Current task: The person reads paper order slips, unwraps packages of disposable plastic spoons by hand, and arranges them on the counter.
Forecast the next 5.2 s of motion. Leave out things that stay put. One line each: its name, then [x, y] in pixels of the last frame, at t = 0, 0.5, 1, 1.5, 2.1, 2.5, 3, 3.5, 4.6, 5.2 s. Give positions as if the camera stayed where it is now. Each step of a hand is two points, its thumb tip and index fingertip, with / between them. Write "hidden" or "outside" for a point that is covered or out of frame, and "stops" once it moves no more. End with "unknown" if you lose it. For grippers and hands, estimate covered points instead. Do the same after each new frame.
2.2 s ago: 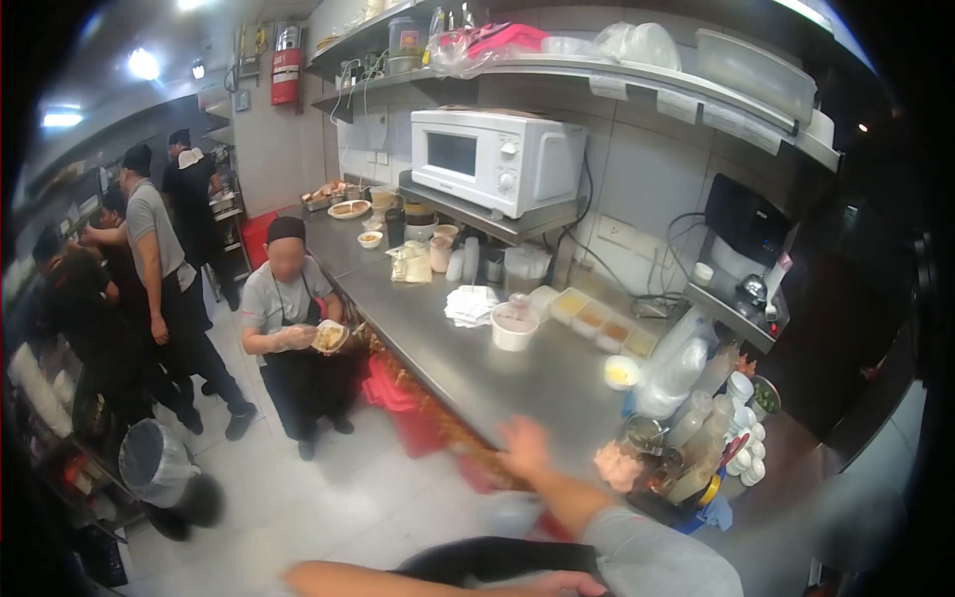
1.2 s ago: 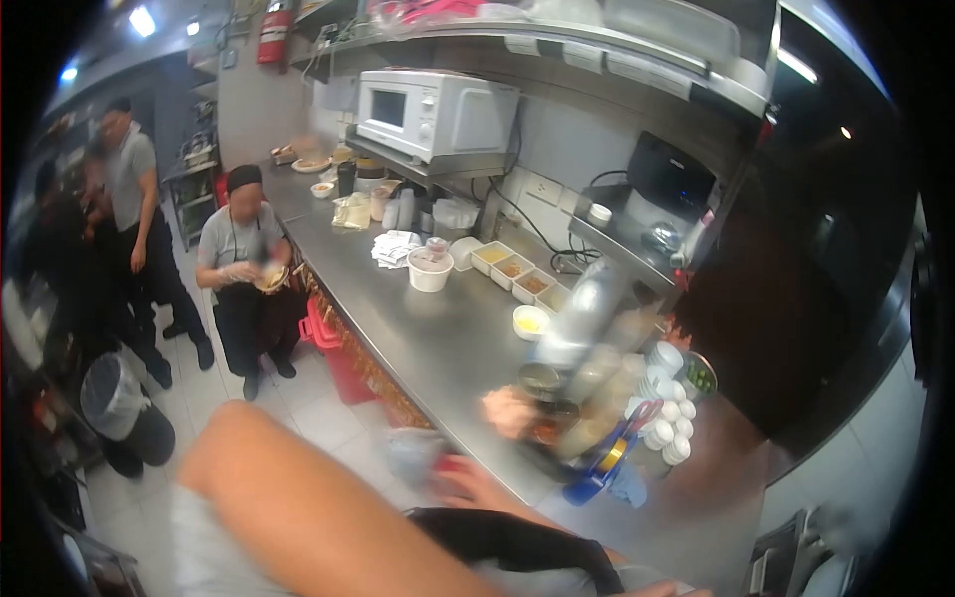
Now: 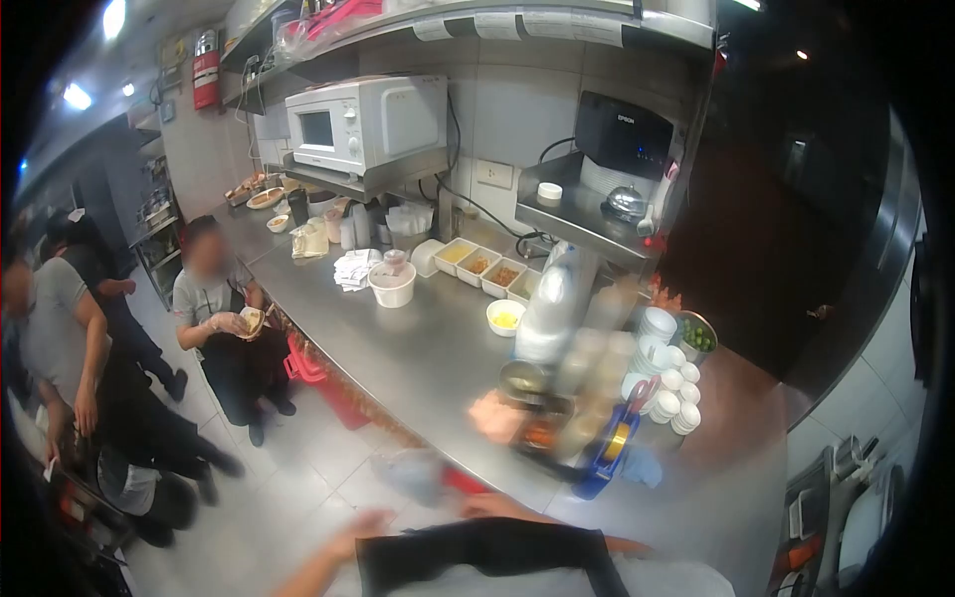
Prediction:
white lidded paper tub: [392, 284] [392, 284] [392, 284] [392, 284] [392, 284] [392, 284] [392, 284] [397, 280] [412, 289] [412, 289]
stack of paper order slips: [355, 269] [355, 269] [355, 269] [355, 269] [355, 269] [355, 269] [355, 269] [355, 269] [365, 253] [371, 249]
left hand: [385, 511]/[391, 495] [443, 528]/[447, 513] [446, 532]/[449, 520] [400, 543]/[406, 526] [340, 567]/[344, 556] [353, 546]/[363, 533] [368, 499]/[370, 492] [300, 442]/[305, 440] [358, 268]/[366, 248] [309, 240]/[312, 219]
right hand: [470, 524]/[462, 517] [460, 531]/[437, 515] [468, 525]/[451, 511] [443, 538]/[420, 525] [458, 531]/[447, 524] [471, 528]/[464, 508] [433, 432]/[429, 417] [403, 287]/[405, 293] [383, 369]/[384, 363] [367, 330]/[369, 326]

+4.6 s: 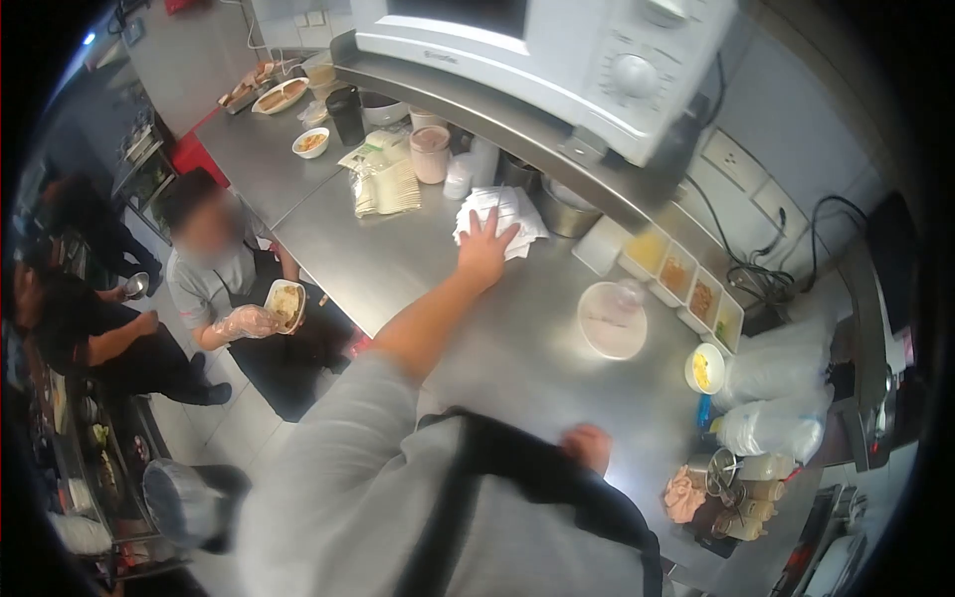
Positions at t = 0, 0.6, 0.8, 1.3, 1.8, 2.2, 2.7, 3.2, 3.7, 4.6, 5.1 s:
clear pack of disposable cutlery: [384, 191] [384, 191] [384, 188] [396, 230] [409, 256] [376, 228] [412, 261] [384, 261] [416, 394] [453, 450] [473, 415]
clear pack of disposable spoons: hidden hidden hidden hidden [480, 283] [523, 334] [552, 377] [489, 283] stops
left hand: [500, 258]/[515, 225] [386, 187]/[387, 148] [382, 190]/[375, 146] [393, 211]/[379, 206] [394, 241]/[405, 247] [361, 228]/[372, 227] [406, 295]/[409, 257] [351, 262]/[373, 258] [388, 378]/[399, 377] [414, 442]/[414, 441] [425, 424]/[400, 391]
right hand: [566, 446]/[569, 441] [549, 401]/[554, 397] [550, 399]/[555, 395] [550, 397]/[555, 395] [485, 300]/[494, 291] [533, 347]/[535, 343] [564, 390]/[571, 388] [452, 318]/[455, 290] [442, 400]/[457, 343] [476, 456]/[466, 438] [513, 420]/[505, 403]

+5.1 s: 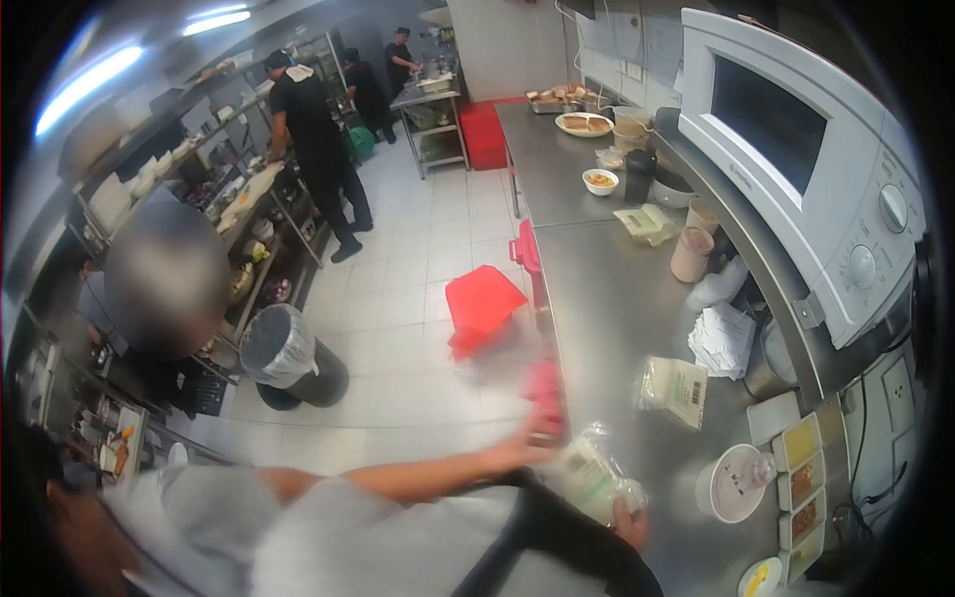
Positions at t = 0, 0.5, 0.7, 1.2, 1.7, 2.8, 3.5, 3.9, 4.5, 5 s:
clear pack of disposable cutlery: [592, 475] [595, 458] [585, 403] [591, 277] [648, 308] [492, 458] [435, 542] [395, 502] [442, 451] [441, 449]
left hand: [552, 454]/[555, 417] [569, 445]/[583, 435] [550, 389]/[557, 384] [546, 246]/[547, 242] [615, 248]/[631, 240] [502, 419]/[535, 421] [541, 280]/[560, 272] [389, 423]/[369, 430] [457, 410]/[479, 415] [440, 406]/[445, 409]
right hand: [620, 499]/[623, 484] [612, 481]/[614, 468] [597, 421]/[599, 414] [588, 296]/[597, 294] [629, 330]/[652, 331] [420, 490]/[442, 535] [371, 566]/[425, 596] [327, 519]/[386, 595] [430, 494]/[458, 481] [436, 489]/[461, 475]

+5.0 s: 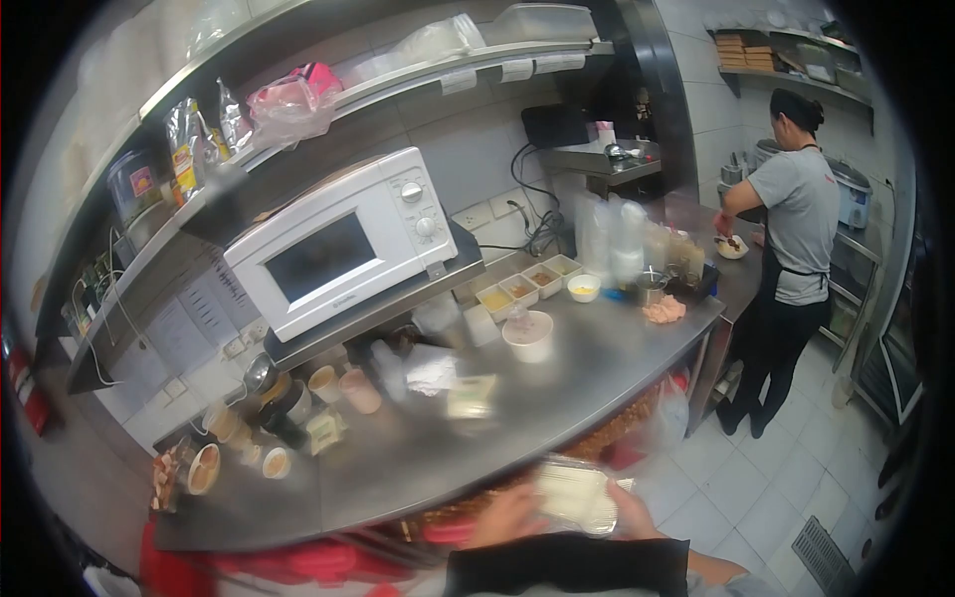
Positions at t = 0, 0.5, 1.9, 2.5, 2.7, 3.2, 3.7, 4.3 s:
clear pack of disposable cutlery: [577, 497] [609, 492] [630, 484] [599, 444] [600, 445] [603, 448] [562, 446] [538, 457]
left hand: [541, 515]/[542, 505] [560, 517]/[568, 507] [585, 468]/[601, 439] [550, 452]/[558, 424] [556, 452]/[559, 429] [553, 439]/[555, 435] [527, 402]/[533, 383] [523, 409]/[520, 407]
right hand: [612, 480]/[590, 479] [649, 484]/[628, 478] [633, 505]/[652, 496] [607, 466]/[628, 451] [606, 465]/[627, 452] [608, 467]/[630, 456] [560, 462]/[597, 442] [538, 470]/[572, 443]

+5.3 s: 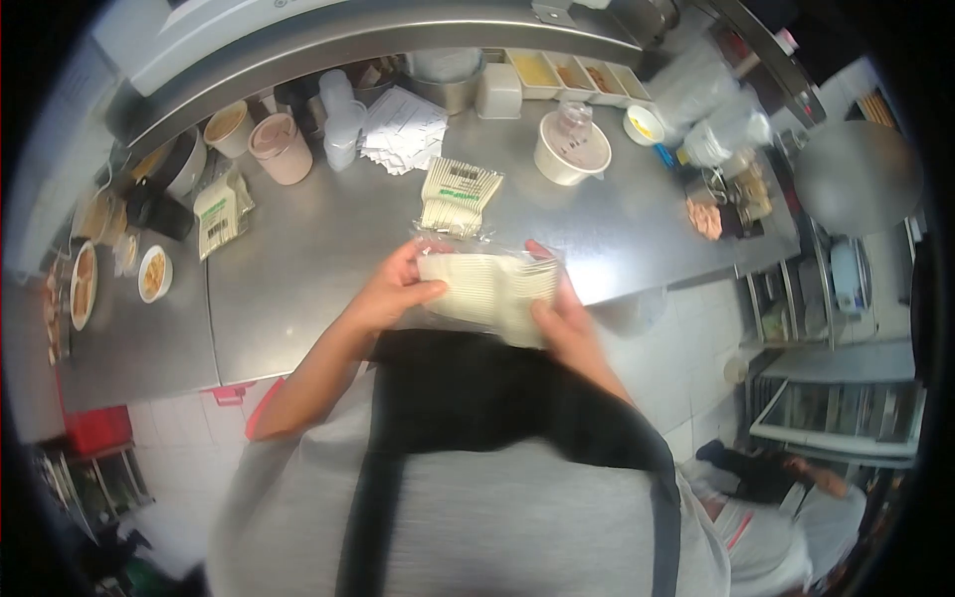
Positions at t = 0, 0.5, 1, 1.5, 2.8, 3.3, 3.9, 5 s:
clear pack of disposable cutlery: [489, 290] [381, 234] [381, 234] [381, 234] [381, 234] [381, 234] [381, 234] hidden
clear pack of disposable spoons: [458, 197] [474, 193] [504, 222] [481, 235] [499, 269] [501, 269] [508, 261] [607, 248]
left hand: [436, 278]/[436, 239] [368, 266]/[314, 270] [496, 251]/[484, 236] [480, 269]/[458, 241] [470, 262]/[462, 251] [474, 258]/[465, 248] [498, 224]/[494, 214] [595, 239]/[599, 233]
right hand: [533, 301]/[532, 249] [492, 222]/[485, 198] [565, 173]/[556, 169] [549, 183]/[545, 165] [502, 240]/[485, 225] [492, 246]/[490, 242] [499, 224]/[491, 224] [626, 227]/[622, 224]

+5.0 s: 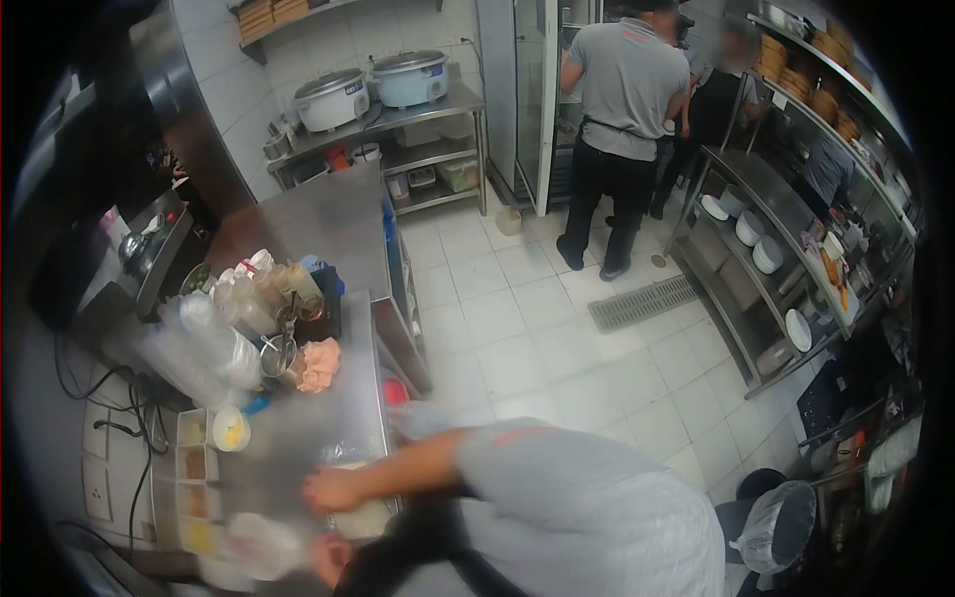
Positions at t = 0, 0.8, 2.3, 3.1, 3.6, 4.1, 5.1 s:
clear pack of disposable spoons: [358, 500] [359, 499] [354, 501] [353, 509] [343, 527] [343, 560] outside
left hand: [345, 545]/[338, 546] [356, 549]/[351, 540] [371, 538]/[364, 537] [360, 555]/[340, 533] [352, 554]/[329, 546] [357, 558]/[333, 541] outside/[325, 589]
right hand: [328, 512]/[326, 513] [361, 516]/[343, 520] [357, 522]/[338, 522] [352, 517]/[322, 512] [367, 515]/[332, 505] [350, 552]/[324, 556] [340, 525]/[316, 522]

